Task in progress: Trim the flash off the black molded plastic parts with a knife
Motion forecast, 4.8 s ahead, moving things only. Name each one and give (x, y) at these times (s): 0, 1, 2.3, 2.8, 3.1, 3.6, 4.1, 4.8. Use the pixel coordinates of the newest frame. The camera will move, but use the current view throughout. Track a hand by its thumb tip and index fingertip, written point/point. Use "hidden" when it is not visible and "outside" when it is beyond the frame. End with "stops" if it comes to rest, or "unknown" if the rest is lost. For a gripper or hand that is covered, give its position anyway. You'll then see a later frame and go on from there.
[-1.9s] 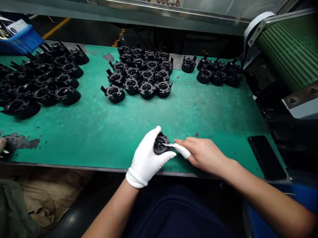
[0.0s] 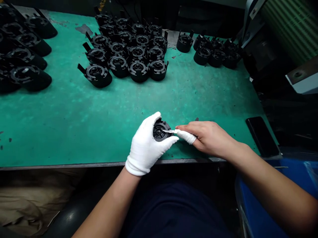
small metal trimming knife: (174, 132) (173, 132) (170, 137) (172, 137) (174, 129) (174, 140) (174, 137) (183, 131)
left hand: (175, 138)/(160, 115) (177, 139)/(159, 114) (178, 146)/(156, 117) (177, 146)/(157, 118) (178, 147)/(156, 118) (179, 145)/(158, 118) (178, 148)/(159, 118) (175, 149)/(164, 149)
right hand: (186, 136)/(175, 130) (189, 139)/(177, 132) (181, 139)/(172, 136) (186, 141)/(176, 137) (187, 133)/(180, 130) (186, 151)/(177, 148) (189, 147)/(178, 143) (190, 137)/(184, 138)

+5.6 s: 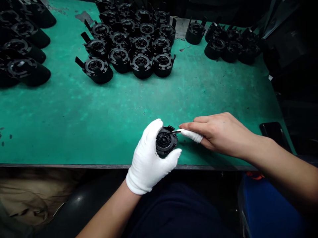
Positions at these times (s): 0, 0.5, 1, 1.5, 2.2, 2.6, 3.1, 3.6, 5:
round black molded plastic part: (166, 141) (166, 141) (166, 142) (167, 144) (168, 146) (168, 146) (174, 146) (173, 145) (179, 146)
small metal trimming knife: (179, 132) (182, 136) (180, 148) (176, 122) (186, 151) (181, 155) (188, 121) (190, 147) (193, 142)
left hand: (176, 149)/(161, 124) (177, 150)/(162, 125) (177, 150)/(162, 125) (180, 175)/(156, 148) (180, 158)/(163, 129) (182, 157)/(162, 131) (180, 184)/(165, 157) (183, 158)/(167, 128) (166, 139)/(161, 122)
right hand: (191, 133)/(181, 130) (194, 138)/(183, 137) (201, 155)/(183, 146) (184, 137)/(174, 130) (203, 161)/(186, 149) (195, 169)/(179, 162) (193, 136)/(183, 126) (206, 158)/(190, 147) (201, 151)/(191, 141)

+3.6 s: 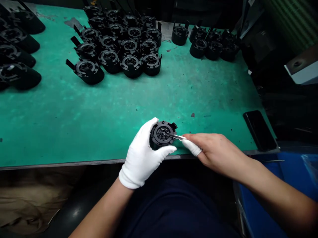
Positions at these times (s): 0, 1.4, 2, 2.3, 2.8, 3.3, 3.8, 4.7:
round black molded plastic part: (162, 135) (167, 135) (168, 133) (168, 134) (168, 134) (166, 132) (167, 131) (171, 135)
small metal trimming knife: (180, 138) (182, 133) (178, 133) (177, 129) (183, 139) (186, 137) (183, 136) (180, 149)
left hand: (173, 147)/(157, 120) (155, 129)/(149, 113) (181, 142)/(162, 117) (182, 141)/(163, 117) (183, 142)/(163, 119) (173, 146)/(169, 112) (172, 146)/(168, 114) (180, 152)/(165, 120)
right hand: (195, 146)/(181, 138) (189, 139)/(181, 132) (192, 138)/(182, 129) (189, 134)/(181, 127) (196, 145)/(188, 138) (197, 141)/(189, 136) (193, 136)/(184, 134) (197, 160)/(181, 150)

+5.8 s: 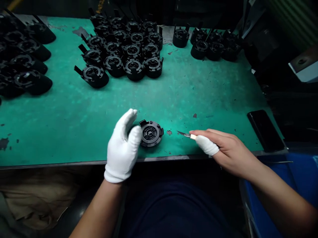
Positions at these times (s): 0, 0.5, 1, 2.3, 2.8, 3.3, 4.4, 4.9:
round black molded plastic part: (150, 134) (158, 140) (160, 141) (164, 142) (161, 138) stops
small metal trimming knife: (190, 136) (172, 146) (177, 138) (176, 137) (180, 145) (180, 141) (174, 143) (180, 143)
left hand: (148, 132)/(137, 110) (170, 150)/(150, 122) (172, 148)/(155, 128) (176, 144)/(160, 130) (170, 149)/(160, 119) (170, 148)/(161, 119) (171, 150)/(168, 121) (173, 145)/(156, 119)
right hand: (203, 144)/(190, 136) (192, 151)/(176, 143) (193, 145)/(180, 136) (189, 145)/(180, 136) (193, 151)/(179, 142) (194, 150)/(179, 139) (194, 150)/(176, 141) (184, 152)/(176, 153)

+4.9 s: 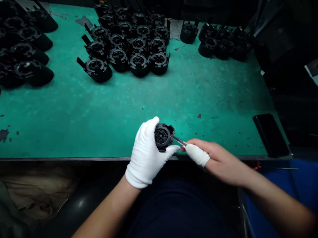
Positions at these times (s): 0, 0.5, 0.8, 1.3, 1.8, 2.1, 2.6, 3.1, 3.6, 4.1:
round black molded plastic part: (163, 137) (161, 137) (161, 135) (161, 138) (154, 136) (152, 135) (154, 134) (153, 132) (154, 132) (164, 161)
small metal trimming knife: (183, 143) (170, 158) (145, 196) (168, 173) (218, 130) (178, 133) (181, 115) (180, 112) (182, 123) (190, 165)
left hand: (175, 146)/(159, 118) (174, 145)/(155, 120) (173, 143)/(152, 119) (174, 145)/(148, 122) (152, 149)/(146, 120) (166, 147)/(137, 116) (166, 139)/(148, 117) (166, 139)/(149, 117) (166, 140)/(148, 116) (160, 161)/(156, 137)
right hand: (187, 154)/(178, 154) (174, 171)/(166, 167) (158, 202)/(154, 200) (167, 171)/(161, 180) (217, 137)/(207, 136) (186, 138)/(176, 133) (190, 120)/(180, 114) (191, 120)/(180, 113) (188, 131)/(180, 124) (171, 180)/(166, 157)

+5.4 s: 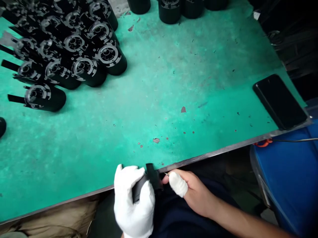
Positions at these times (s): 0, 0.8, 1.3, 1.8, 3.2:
round black molded plastic part: (147, 184) (156, 224) (144, 190) stops
small metal trimming knife: (167, 175) (162, 179) (158, 181) (157, 177) (156, 176)
left hand: (144, 182)/(144, 175) (164, 233)/(135, 192) (153, 183)/(140, 179) (153, 183)/(145, 186) (153, 184)/(148, 188)
right hand: (168, 180)/(164, 184) (154, 207)/(148, 201) (165, 185)/(160, 197) (161, 180)/(163, 194) (162, 179)/(159, 190)

